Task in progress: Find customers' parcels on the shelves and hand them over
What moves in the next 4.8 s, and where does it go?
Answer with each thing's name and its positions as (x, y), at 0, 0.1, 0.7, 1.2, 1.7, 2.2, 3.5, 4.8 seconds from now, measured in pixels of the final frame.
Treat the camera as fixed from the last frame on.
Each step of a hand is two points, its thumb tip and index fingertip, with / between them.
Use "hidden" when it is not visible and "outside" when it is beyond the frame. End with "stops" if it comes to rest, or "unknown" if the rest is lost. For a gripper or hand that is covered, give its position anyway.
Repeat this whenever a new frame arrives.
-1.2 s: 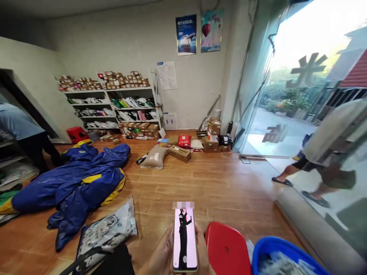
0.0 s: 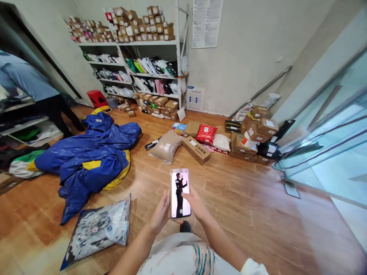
smartphone: (180, 194) (180, 183) (160, 153) (121, 129) (110, 118) (109, 117) (113, 119) (109, 117)
left hand: (170, 191)/(178, 184) (170, 181)/(177, 176) (152, 150)/(159, 149) (115, 125)/(125, 127) (103, 118)/(115, 119) (104, 117)/(114, 118) (106, 117)/(116, 117) (102, 113)/(111, 114)
right hand: (182, 193)/(180, 187) (185, 177)/(179, 176) (160, 154)/(161, 149) (124, 127)/(125, 126) (109, 121)/(113, 114) (107, 118)/(107, 114) (116, 119)/(115, 117) (113, 117)/(112, 116)

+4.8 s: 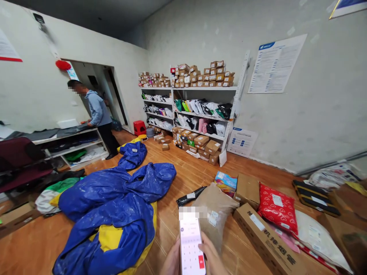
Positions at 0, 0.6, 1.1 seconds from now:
smartphone: (192, 244) (191, 160) (179, 141)
left hand: (181, 236)/(194, 231) (187, 160)/(189, 158) (177, 141)/(179, 140)
right hand: (198, 243)/(192, 231) (195, 161)/(191, 159) (179, 142)/(180, 141)

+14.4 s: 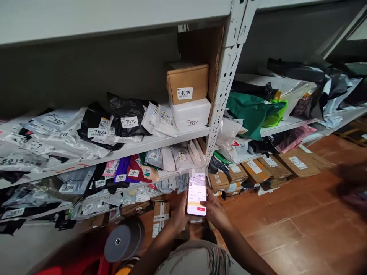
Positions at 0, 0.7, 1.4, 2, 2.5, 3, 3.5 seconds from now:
smartphone: (197, 193) (187, 209) (180, 220) (181, 224) (180, 229) (197, 222) (210, 210)
left hand: (187, 190)/(197, 191) (176, 211)/(187, 206) (168, 219)/(180, 212) (173, 251)/(178, 215) (170, 255)/(177, 218) (159, 192)/(157, 184) (177, 159)/(174, 153)
right hand: (202, 203)/(201, 188) (187, 208)/(187, 200) (188, 224)/(182, 212) (189, 232)/(183, 218) (184, 226)/(181, 215) (207, 218)/(196, 218) (222, 211)/(214, 205)

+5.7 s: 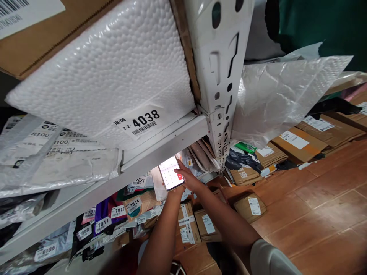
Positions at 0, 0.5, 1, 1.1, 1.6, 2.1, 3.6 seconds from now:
smartphone: (170, 172) (174, 173) (192, 182) (196, 183) (201, 180) stops
right hand: (174, 171)/(170, 160) (180, 183)/(174, 163) (202, 193)/(194, 173) (205, 194)/(197, 174) (209, 191)/(202, 172) (208, 190)/(201, 170) (202, 196)/(203, 172)

